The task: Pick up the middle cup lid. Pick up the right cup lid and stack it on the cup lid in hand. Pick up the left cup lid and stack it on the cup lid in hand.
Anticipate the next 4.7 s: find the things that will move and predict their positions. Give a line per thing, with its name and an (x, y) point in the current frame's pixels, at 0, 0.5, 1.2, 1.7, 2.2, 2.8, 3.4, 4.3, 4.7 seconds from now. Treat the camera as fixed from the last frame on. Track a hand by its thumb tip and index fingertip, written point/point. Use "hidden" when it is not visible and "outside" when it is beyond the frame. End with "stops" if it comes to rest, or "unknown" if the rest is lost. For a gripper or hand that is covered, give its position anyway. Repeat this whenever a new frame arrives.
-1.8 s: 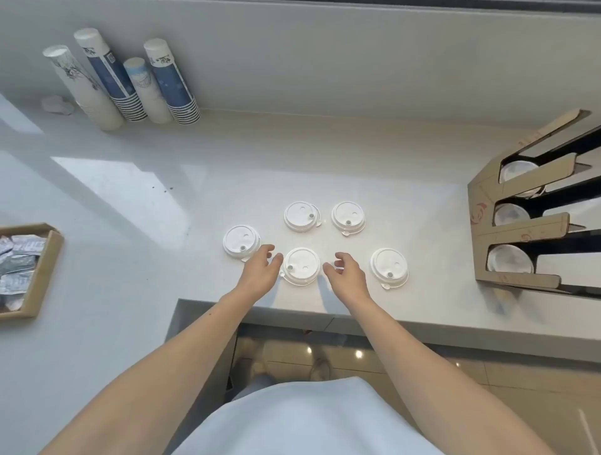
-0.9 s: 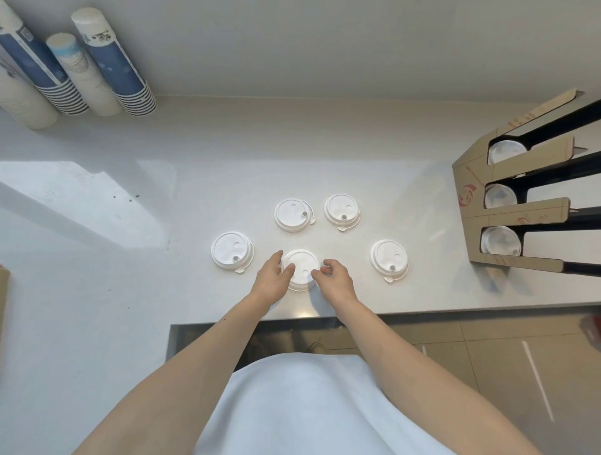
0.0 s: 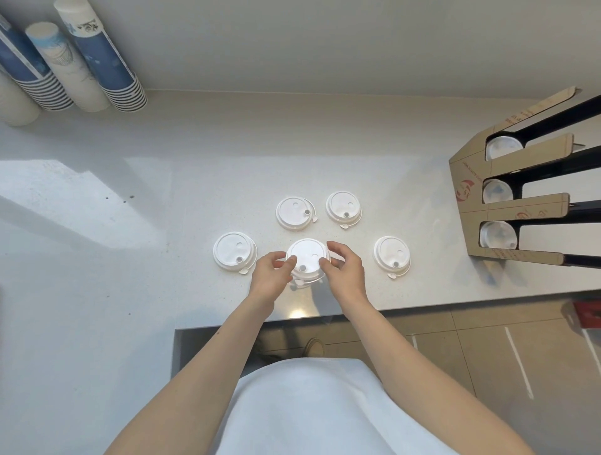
white plastic cup lid: (307, 259) (308, 254) (324, 250) (328, 242) (328, 244) (326, 244) hidden hidden hidden
white plastic cup lid: (392, 254) (392, 254) (392, 254) (390, 252) (383, 241) (345, 235) (332, 240) (301, 244) (274, 250)
left hand: (296, 256)/(287, 257) (298, 249)/(295, 248) (320, 252)/(313, 245) (325, 244)/(315, 238) (326, 242)/(315, 238) (326, 238)/(325, 234) (314, 236)/(319, 234) (287, 246)/(285, 238) (256, 253)/(251, 248)
right hand: (323, 259)/(326, 244) (330, 256)/(330, 240) (382, 247)/(389, 228) (382, 264)/(399, 236) (377, 253)/(391, 226) (344, 253)/(349, 231) (332, 258)/(336, 232) (319, 237)/(318, 225) (289, 244)/(288, 231)

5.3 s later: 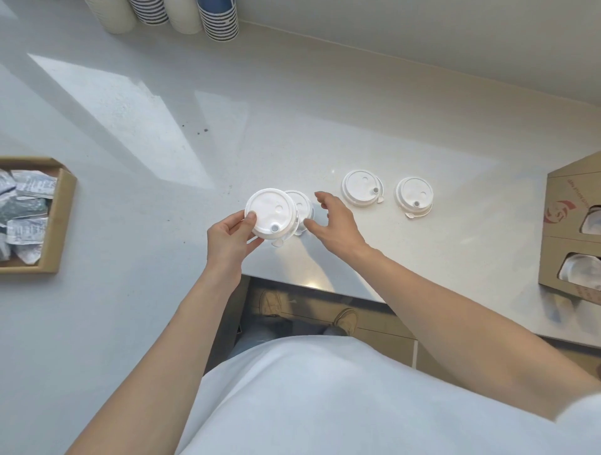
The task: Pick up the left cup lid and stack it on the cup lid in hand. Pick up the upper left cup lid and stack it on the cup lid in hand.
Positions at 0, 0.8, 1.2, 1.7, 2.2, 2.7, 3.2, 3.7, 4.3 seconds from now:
white plastic cup lid: (270, 213) (253, 209) (274, 206) (310, 200) (347, 198) hidden hidden hidden hidden
white plastic cup lid: (298, 209) (296, 208) (326, 196) (335, 202) (367, 197) (388, 193) (421, 200) (393, 211) (341, 184)
left hand: (252, 213)/(252, 211) (237, 211)/(234, 207) (259, 206)/(254, 202) (303, 200)/(295, 196) (339, 186)/(342, 185) (375, 191)/(372, 179) (407, 207)/(404, 188) (387, 218)/(370, 206) (332, 188)/(321, 180)
right hand: (305, 221)/(316, 195) (289, 225)/(305, 193) (316, 214)/(343, 180) (329, 227)/(345, 187) (358, 223)/(377, 190) (409, 199)/(410, 183) (447, 201)/(445, 188) (432, 202)/(428, 191) (363, 204)/(371, 168)

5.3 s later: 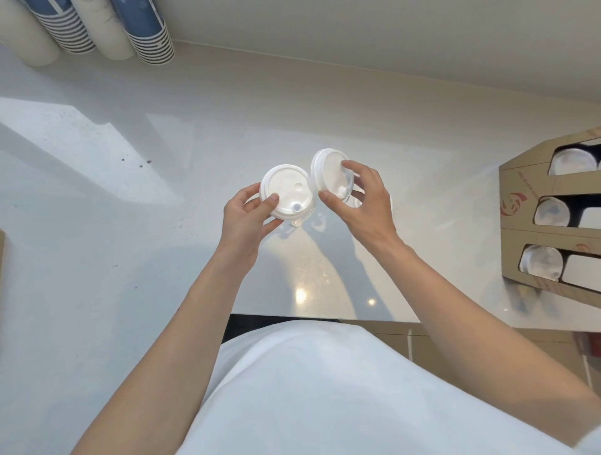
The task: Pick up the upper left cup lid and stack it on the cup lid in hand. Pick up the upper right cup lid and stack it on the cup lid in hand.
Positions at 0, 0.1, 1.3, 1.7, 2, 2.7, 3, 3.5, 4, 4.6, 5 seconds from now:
white plastic cup lid: (332, 174) (331, 175) (380, 182) (388, 179) (391, 178) (355, 184) (352, 185) (351, 187) (359, 186) (377, 186) hidden
white plastic cup lid: (379, 207) (379, 207) (379, 207) (379, 207) (379, 207) (378, 205) (375, 204) (380, 200) (414, 174) (409, 179) (418, 177)
left hand: (276, 198)/(267, 187) (282, 196)/(275, 185) (370, 192)/(363, 180) (371, 188)/(375, 173) (374, 187)/(375, 173) (345, 194)/(338, 181) (343, 194)/(336, 182) (343, 195)/(336, 185) (353, 190)/(345, 180) (373, 183)/(367, 160) (386, 170)/(386, 157)
right hand: (323, 192)/(342, 165) (323, 194)/(340, 167) (410, 183)/(409, 176) (418, 181)/(425, 173) (415, 185)/(425, 176) (375, 222)/(388, 193) (368, 220)/(380, 194) (376, 212)/(387, 197) (411, 196)/(425, 160) (410, 209)/(414, 173) (419, 207)/(425, 170)

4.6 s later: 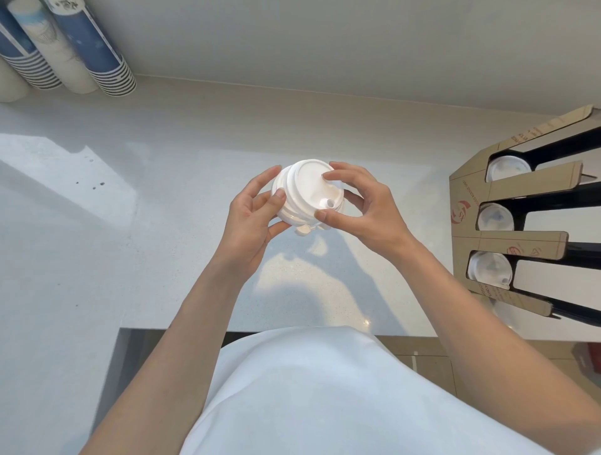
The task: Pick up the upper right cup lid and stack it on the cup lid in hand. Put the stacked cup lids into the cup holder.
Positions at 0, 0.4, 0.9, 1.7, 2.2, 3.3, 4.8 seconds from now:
white plastic cup lid: (316, 187) (318, 183) (313, 178) (398, 218) (557, 327) (592, 307) (498, 271)
left hand: (282, 192)/(280, 171) (285, 178)/(294, 167) (296, 188)/(293, 157) (373, 220)/(373, 184) (520, 316)/(509, 272) (590, 306)/(564, 265) (493, 268)/(475, 260)
right hand: (318, 215)/(323, 181) (320, 212)/(327, 177) (338, 182)/(336, 159) (421, 241)/(442, 207) (567, 356)/outside outside (524, 275)/(524, 273)

